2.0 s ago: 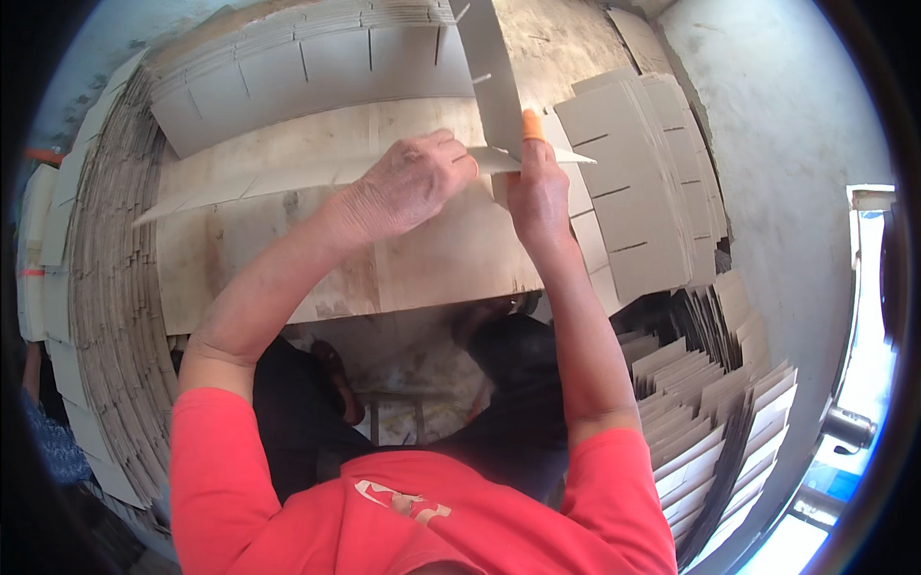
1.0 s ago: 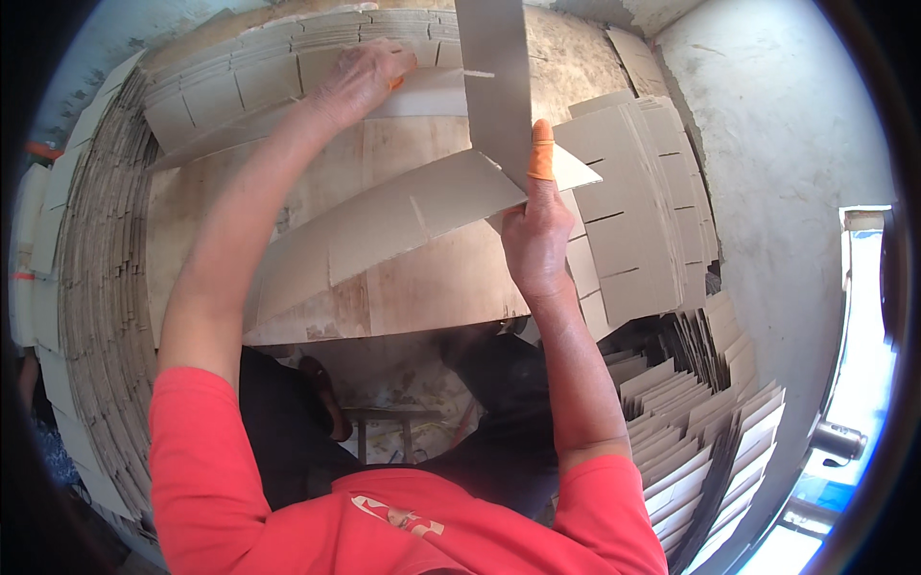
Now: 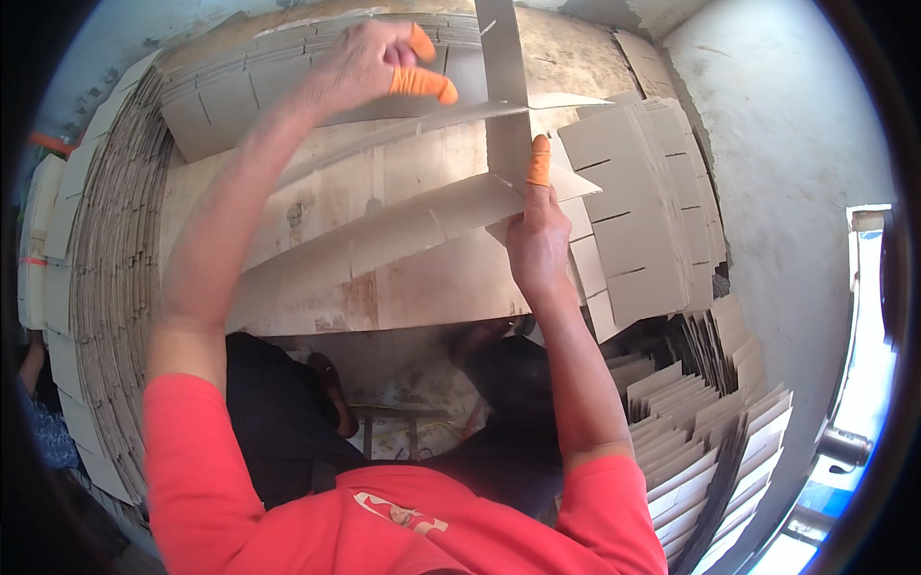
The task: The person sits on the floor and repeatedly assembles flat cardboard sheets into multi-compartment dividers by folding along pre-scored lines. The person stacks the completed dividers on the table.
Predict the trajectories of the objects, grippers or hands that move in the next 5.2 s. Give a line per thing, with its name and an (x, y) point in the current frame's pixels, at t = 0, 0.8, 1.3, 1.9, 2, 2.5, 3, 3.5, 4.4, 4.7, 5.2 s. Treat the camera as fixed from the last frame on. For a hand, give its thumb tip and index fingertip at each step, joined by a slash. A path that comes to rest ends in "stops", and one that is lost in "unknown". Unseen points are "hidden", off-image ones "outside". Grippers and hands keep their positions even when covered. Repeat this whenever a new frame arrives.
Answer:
short slotted cardboard sheet: (507, 101) (491, 95) (496, 98) (495, 120) (495, 124) (495, 175) (529, 234) stops
long slotted cardboard strip: (403, 230) (404, 232) (407, 240) (408, 255) (409, 258) (400, 310) (401, 302) (401, 302) (378, 287) (381, 291) (386, 280)
long slotted cardboard strip: (396, 132) (405, 156) (406, 158) (407, 169) (407, 171) (377, 208) (360, 186) stops
long slotted cardboard strip: (281, 93) (296, 92) (301, 91) (339, 102) (339, 101) (341, 144) (330, 138) stops
short slotted cardboard sheet: (626, 208) (626, 208) (626, 208) (626, 208) (626, 208) (626, 208) (626, 208) (628, 199) (488, 194) (478, 204) (452, 199)
left hand: (438, 93)/(415, 67) (393, 61)/(394, 46) (400, 52)/(398, 42) (418, 52)/(421, 50) (423, 57)/(424, 55) (425, 111)/(427, 106) (354, 137)/(351, 88) (328, 282)/(315, 222) (371, 280)/(356, 271) (375, 279)/(353, 269) (371, 276)/(361, 261)
right hand: (522, 208)/(546, 140) (519, 218)/(539, 146) (520, 224)/(541, 150) (518, 231)/(539, 159) (523, 234)/(538, 162) (547, 273)/(540, 204) (624, 242)/(663, 211) (658, 253)/(685, 249) (551, 260)/(561, 195) (539, 267)/(534, 208) (497, 256)/(484, 196)

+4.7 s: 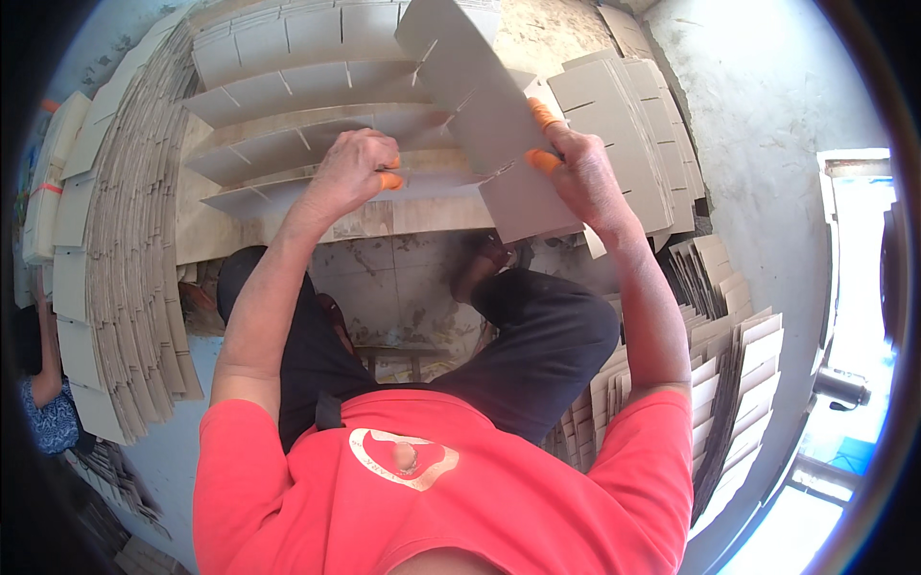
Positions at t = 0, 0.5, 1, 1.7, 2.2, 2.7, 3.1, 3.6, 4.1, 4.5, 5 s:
short slotted cardboard sheet: (486, 118) (464, 116) (457, 106) (470, 138) stops
short slotted cardboard sheet: (607, 129) (607, 129) (607, 129) (607, 129) (614, 140) (644, 132) (523, 114) (409, 122) (397, 123) (402, 144) (402, 144)
left hand: (397, 180)/(378, 169) (393, 178)/(384, 167) (411, 180)/(399, 156) (394, 183)/(392, 159) (380, 184)/(372, 147) (374, 188)/(363, 145) (363, 187)/(359, 169) (373, 183)/(368, 172) (374, 179)/(370, 167) (371, 180)/(369, 168) (367, 182)/(363, 164)
right hand: (539, 159)/(533, 112) (503, 153)/(493, 105) (510, 154)/(500, 109) (562, 158)/(572, 135) (636, 185)/(661, 177) (678, 154)/(684, 163) (570, 118)/(591, 98) (455, 140)/(455, 101) (435, 150)/(432, 139) (543, 119)/(545, 102) (642, 194)/(670, 186)

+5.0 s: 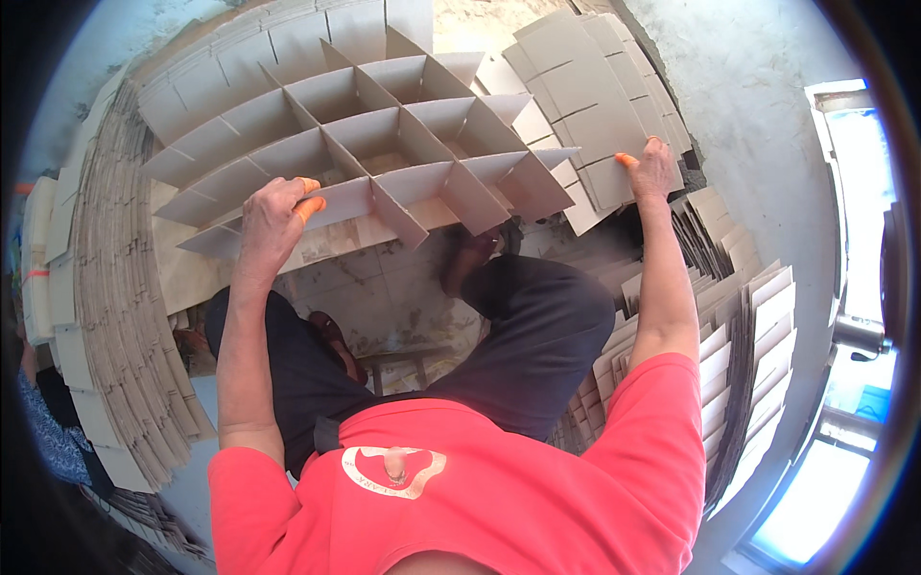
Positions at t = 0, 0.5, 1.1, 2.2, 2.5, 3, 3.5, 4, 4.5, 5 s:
long slotted cardboard strip: (353, 198) (334, 206) (300, 217) (350, 198) (350, 198) (350, 198) (278, 220) (249, 235) (245, 237) (285, 214)
short slotted cardboard sheet: (583, 108) (491, 67) (266, 163) (271, 182) stops
short slotted cardboard sheet: hidden hidden (569, 110) (569, 110) (577, 109) (646, 60) (214, 181) (192, 202) (194, 197) (217, 215)
left hand: (319, 203)/(312, 185) (275, 227)/(263, 204) (275, 219)/(270, 209) (274, 228)/(259, 198) (273, 231)/(251, 198) (268, 227)/(250, 195) (229, 237)/(218, 217) (226, 231)/(220, 223) (227, 227)/(221, 218) (223, 229)/(202, 194)
right hand: (621, 155)/(650, 141) (548, 86)/(567, 48) (331, 165)/(302, 123) (531, 108)/(547, 83) (608, 161)/(643, 139) (654, 120)/(674, 130) (294, 174)/(276, 76) (236, 202)/(209, 137) (227, 194)/(210, 164) (243, 181)/(263, 137)

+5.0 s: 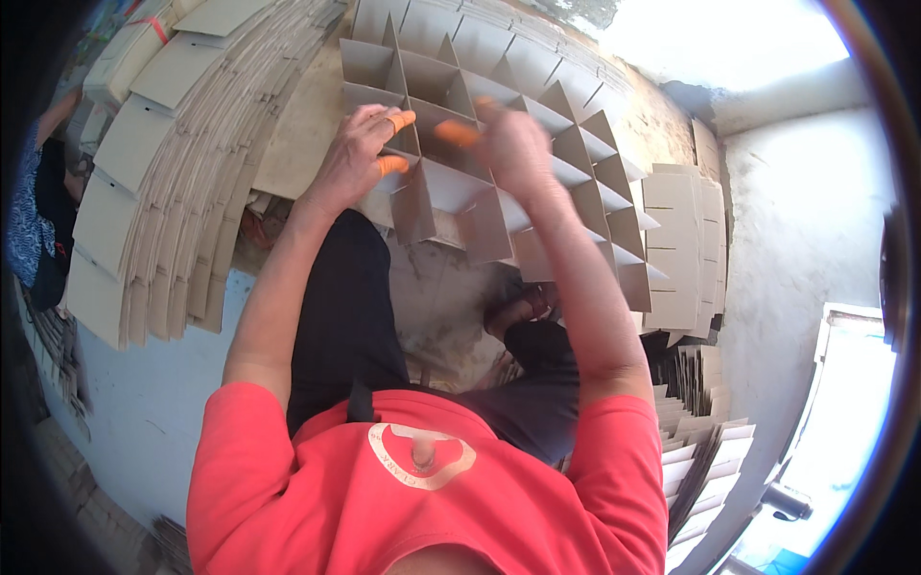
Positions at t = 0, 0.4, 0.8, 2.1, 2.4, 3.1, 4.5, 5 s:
assembled cardboard grid divider: hidden (490, 157) (486, 158) (219, 92) (233, 97) hidden hidden hidden
short slotted cardboard sheet: (673, 247) (673, 247) (673, 247) (666, 250) (729, 231) (671, 149) (641, 143) (631, 136)
long slotted cardboard strip: hidden hidden hidden hidden (526, 69) (503, 63) (519, 118) (528, 142)
left hand: (399, 158)/(413, 117) (433, 122)/(463, 66) (424, 120)/(442, 104) (223, 88)/(219, 52) (400, 101)/(402, 67) (549, 73)/(568, 55) (586, 156)/(593, 156) (596, 185)/(602, 170)
right hand: (451, 138)/(483, 118) (545, 161)/(575, 153) (536, 195)/(543, 186) (672, 302)/(694, 299) (711, 287)/(721, 295) (662, 199)/(692, 187) (632, 194)/(666, 167) (622, 193)/(650, 172)

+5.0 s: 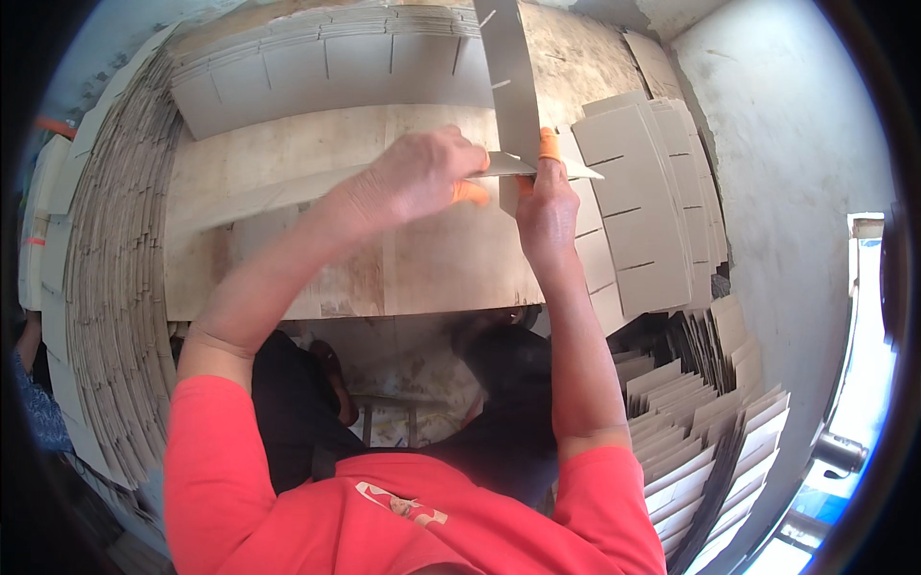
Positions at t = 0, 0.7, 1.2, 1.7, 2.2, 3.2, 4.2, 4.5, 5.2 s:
short slotted cardboard sheet: (512, 89) (520, 78) (518, 82) (520, 84) (514, 91) (499, 96) (502, 110) (503, 114) (494, 172)
long slotted cardboard strip: (345, 184) (416, 189) (416, 199) (414, 198) (416, 202) (417, 211) (416, 224) (417, 222) (388, 253)
long slotted cardboard strip: (331, 75) (314, 82) (313, 82) (318, 83) (339, 102) (413, 126) (413, 139) (414, 136) (368, 180)
long slotted cardboard strip: hidden hidden hidden hidden (304, 70) (310, 75) (339, 78) (348, 82) (338, 133)
left hand: (472, 184)/(472, 161) (398, 51)/(404, 39) (407, 44)/(411, 36) (409, 50)/(411, 45) (425, 67)/(427, 62) (393, 48)/(407, 27) (414, 43)/(420, 27) (418, 35)/(429, 29) (406, 122)/(401, 106)
right hand: (525, 171)/(552, 128) (536, 182)/(563, 115) (539, 184)/(562, 116) (536, 179)/(563, 113) (532, 185)/(553, 119) (528, 198)/(537, 130) (529, 215)/(539, 149) (529, 209)/(543, 144) (539, 259)/(527, 208)

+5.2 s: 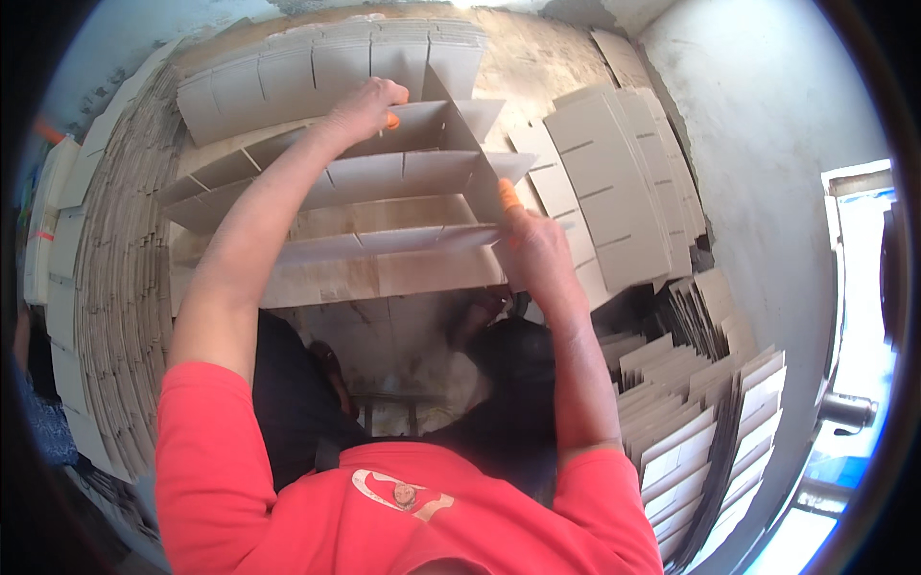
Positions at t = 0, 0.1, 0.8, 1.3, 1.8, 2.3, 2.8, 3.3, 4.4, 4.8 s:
short slotted cardboard sheet: (472, 158) (471, 164) (490, 196) stops
long slotted cardboard strip: (331, 138) (326, 141) (328, 136) (328, 136) (328, 136) (328, 136) (296, 142) (295, 154) (284, 156) (322, 143)
short slotted cardboard sheet: (607, 187) (607, 187) (602, 182) (628, 181) (649, 144) (468, 162) (454, 167) (451, 172) (427, 177) (433, 202)
left hand: (392, 122)/(388, 108) (391, 129)/(385, 111) (311, 168)/(306, 116) (322, 222)/(310, 176) (356, 267)/(352, 225) (371, 252)/(370, 240) (363, 186)/(356, 163) (355, 177)/(353, 164) (354, 177)/(355, 165) (352, 181)/(346, 143)
right hand: (518, 233)/(503, 187) (526, 235)/(510, 188) (630, 244)/(664, 222) (676, 219)/(675, 222) (681, 187)/(690, 183) (531, 209)/(539, 162) (510, 209)/(513, 161) (516, 215)/(511, 176) (482, 215)/(471, 199) (549, 190)/(568, 162)

